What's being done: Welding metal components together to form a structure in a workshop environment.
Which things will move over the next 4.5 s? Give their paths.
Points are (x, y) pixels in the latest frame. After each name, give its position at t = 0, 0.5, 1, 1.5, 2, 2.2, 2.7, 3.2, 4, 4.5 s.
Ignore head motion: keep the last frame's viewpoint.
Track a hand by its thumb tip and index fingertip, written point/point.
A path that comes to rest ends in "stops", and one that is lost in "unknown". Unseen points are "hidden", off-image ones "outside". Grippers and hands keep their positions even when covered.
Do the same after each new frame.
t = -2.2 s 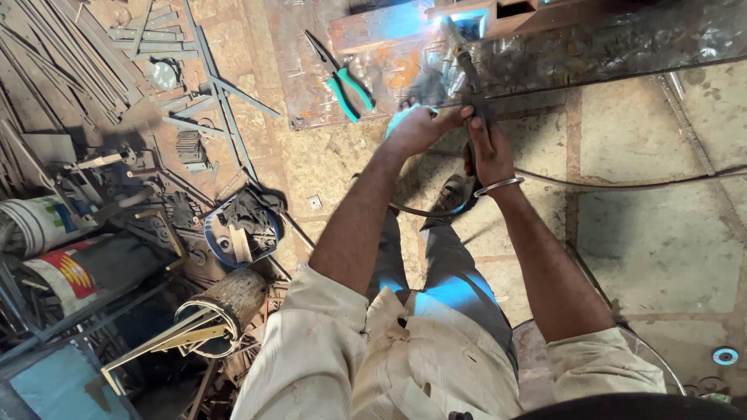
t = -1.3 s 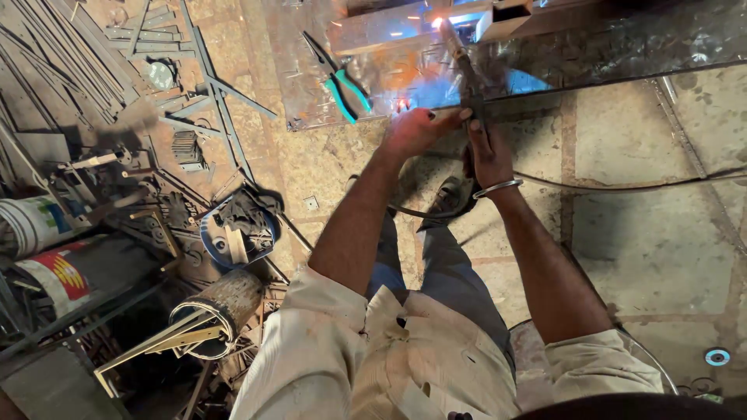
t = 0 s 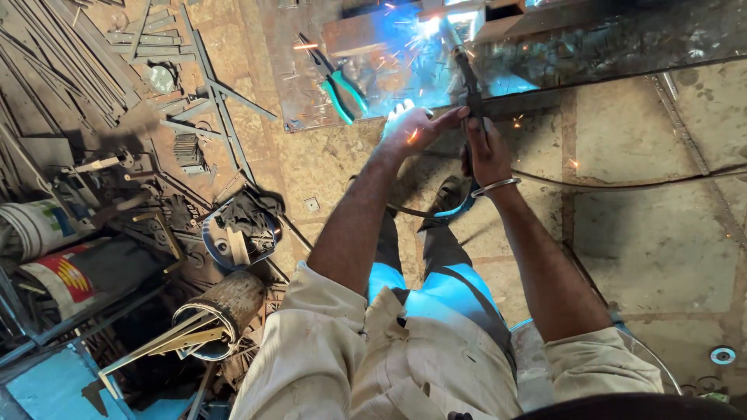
black MIG welding torch: (472, 84) (474, 85) (472, 86) (471, 86) (472, 85) (473, 86) (473, 88) (473, 89) (476, 95) (481, 101)
left hand: (463, 116)/(426, 143) (463, 117)/(427, 144) (462, 116)/(424, 145) (462, 115)/(441, 130) (463, 114)/(427, 142) (464, 116)/(424, 143) (464, 112)/(423, 128) (466, 113)/(426, 132) (462, 114)/(422, 138) (461, 116)/(421, 139)

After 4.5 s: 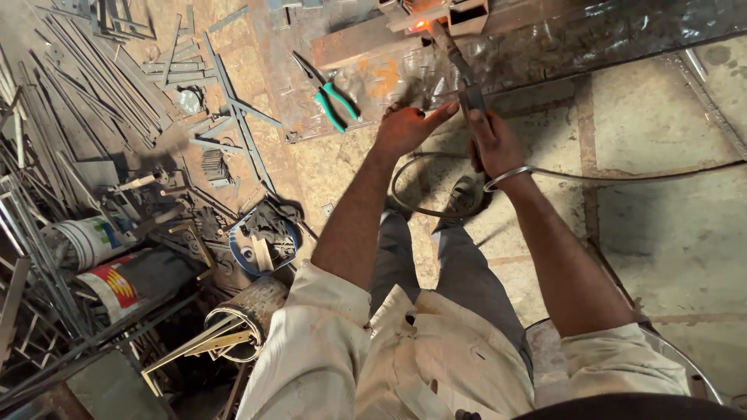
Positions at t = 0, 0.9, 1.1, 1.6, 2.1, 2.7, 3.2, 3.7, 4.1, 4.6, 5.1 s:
black MIG welding torch: (470, 93) (470, 91) (470, 92) (466, 94) (479, 119) (699, 155) outside (531, 93) (480, 91) (447, 106) (420, 93)
left hand: (452, 110)/(419, 137) (453, 116)/(420, 136) (454, 116)/(417, 122) (451, 113)/(413, 143) (451, 118)/(420, 138) (449, 144)/(418, 128) (448, 151)/(422, 105) (431, 120)/(412, 107) (409, 107)/(386, 96) (390, 95)/(384, 91) (401, 98)/(409, 85)
right hand: (476, 111)/(467, 120) (478, 102)/(473, 124) (474, 105)/(471, 124) (471, 115)/(466, 129) (487, 141)/(478, 146) (708, 183)/(647, 169) outside/(690, 142) (538, 130)/(543, 114) (489, 105)/(489, 116) (453, 127)/(451, 132) (417, 134)/(437, 117)

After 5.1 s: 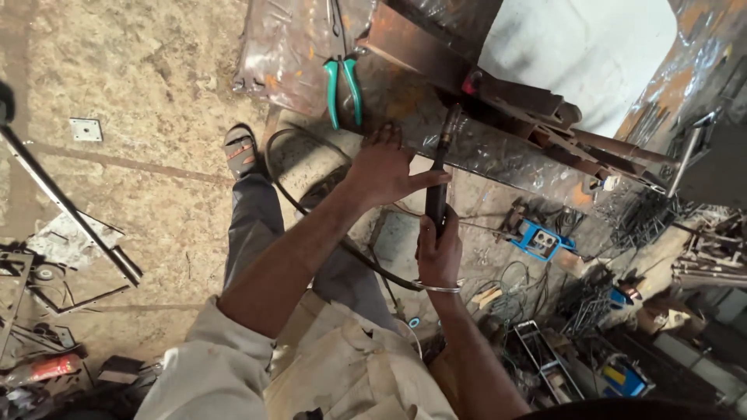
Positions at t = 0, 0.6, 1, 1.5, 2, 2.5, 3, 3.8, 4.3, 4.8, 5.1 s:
black MIG welding torch: (439, 181) (451, 167) (446, 172) (448, 172) (445, 171) (446, 172) (503, 238) (565, 267) (541, 253) (541, 226) (536, 212)
left hand: (443, 184)/(406, 153) (440, 182)/(407, 158) (439, 178)/(411, 149) (440, 180)/(408, 157) (439, 183)/(407, 149) (441, 183)/(421, 126) (437, 189)/(402, 156) (412, 165)/(388, 145) (449, 179)/(432, 150) (391, 190)/(371, 163) (405, 189)/(382, 161)
right hand: (425, 215)/(435, 204) (437, 193)/(447, 186) (433, 193)/(444, 187) (434, 193)/(443, 188) (433, 195)/(439, 190) (433, 196)/(439, 191) (500, 271)/(500, 247) (576, 292)/(582, 275) (541, 260)/(538, 265) (534, 232)/(530, 239) (529, 222)/(525, 226)

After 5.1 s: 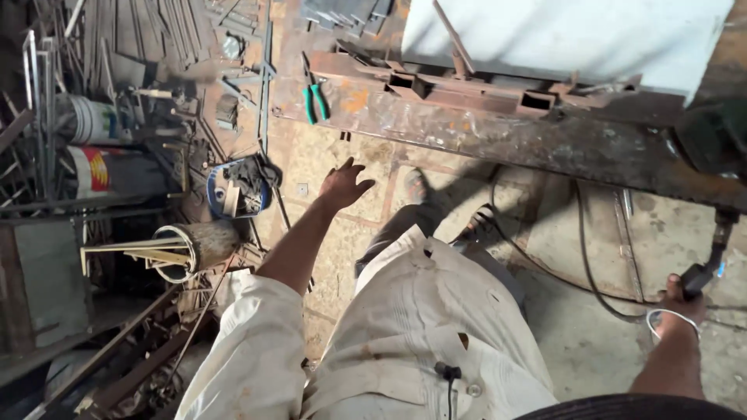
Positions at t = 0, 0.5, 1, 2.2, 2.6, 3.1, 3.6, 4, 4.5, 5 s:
black MIG welding torch: (706, 266) (699, 292) hidden hidden (593, 289) stops
small steel wedge: hidden hidden hidden hidden hidden hidden hidden (436, 145) (436, 165) (424, 168)
rusty steel clamp lever: (364, 58) (364, 58) (364, 58) (293, 95) (289, 95) (293, 87) (297, 87) (295, 88) (300, 88) (295, 85)
rusty steel clamp lever: (613, 85) (613, 85) (613, 85) (613, 85) (613, 85) (613, 85) (613, 85) (613, 85) (613, 85) (584, 162)
left hand: (373, 186)/(362, 168) (346, 157)/(346, 161) (356, 178)/(356, 168) (305, 91)/(308, 86) (300, 94)/(306, 90) (311, 85)/(313, 85) (312, 83)/(307, 83) (312, 85)/(308, 85) (319, 93)/(302, 87) (314, 86)/(303, 81)
right hand: (671, 275)/(676, 284) (664, 290)/(678, 293) (615, 286)/(641, 293) (382, 106)/(395, 84) (389, 119)/(385, 115) (520, 197)/(530, 189) (446, 201)/(452, 189) (422, 142)/(443, 127) (446, 190)/(465, 173) (595, 149)/(600, 146)

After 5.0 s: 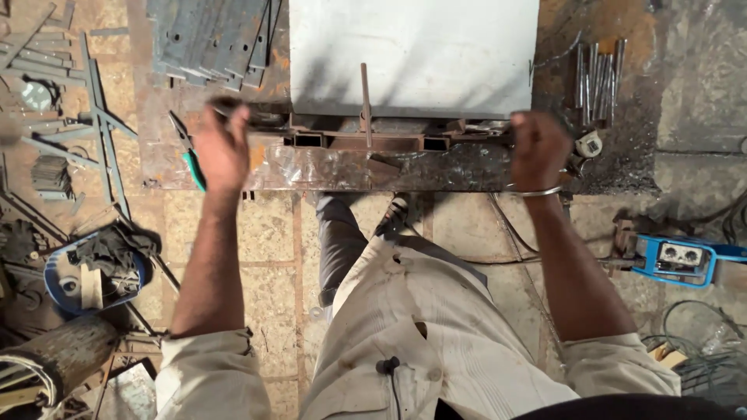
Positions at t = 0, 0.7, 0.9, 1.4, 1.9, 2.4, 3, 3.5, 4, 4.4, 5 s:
flat steel bracket with two rods: hidden hidden hidden hidden hidden (432, 54) (419, 15) (419, 15) (420, 33) (410, 56) (408, 40)
rusty steel clamp lever: (226, 108) (271, 175) (283, 160) (273, 157) (273, 157) (273, 157) (273, 157) (273, 157) (273, 157) (273, 157) hidden
rusty steel clamp lever: (514, 125) (603, 91) (501, 172) (476, 145) stops
left hand: (243, 106)/(225, 104) (257, 153)/(256, 174) (263, 153)/(271, 164) (265, 92)/(259, 83) (377, 155)/(373, 155) (400, 60)/(397, 61) (323, 103)/(321, 72) (322, 104)/(326, 77) (336, 108)/(322, 110) (329, 50)/(309, 63) (332, 116)/(318, 60)
right hand: (518, 113)/(518, 109) (645, 65)/(632, 74) (502, 159)/(505, 160) (484, 110)/(490, 97) (433, 160)/(431, 151) (456, 57)/(459, 58) (486, 124)/(504, 95) (483, 115)/(499, 86) (492, 99)/(505, 103) (509, 83)/(518, 92) (501, 83)/(506, 78)

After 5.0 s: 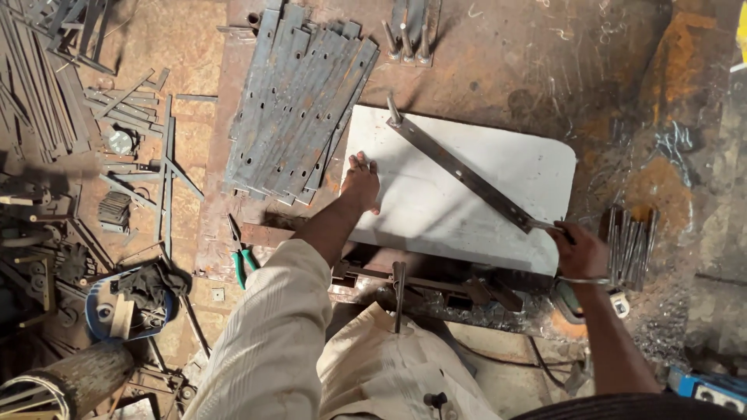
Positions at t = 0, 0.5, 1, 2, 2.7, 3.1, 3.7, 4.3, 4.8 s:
flat steel bracket with two rods: (461, 173) (599, 171) outside outside outside stops
left hand: (374, 213)/(371, 159) (380, 212)/(377, 158) (382, 209)/(380, 156) (385, 209)/(383, 154) (381, 196)/(374, 146) (343, 176)/(338, 146) (300, 187)/(280, 164) (316, 179)/(310, 162) (285, 195)/(285, 194)
right hand: (550, 229)/(557, 223) (650, 50)/(686, 60) outside (455, 35)/(468, 28) (624, 276)/(607, 272) (489, 327)/(488, 322) (418, 412)/(433, 389) (430, 399)/(445, 381) (456, 358)/(471, 344)

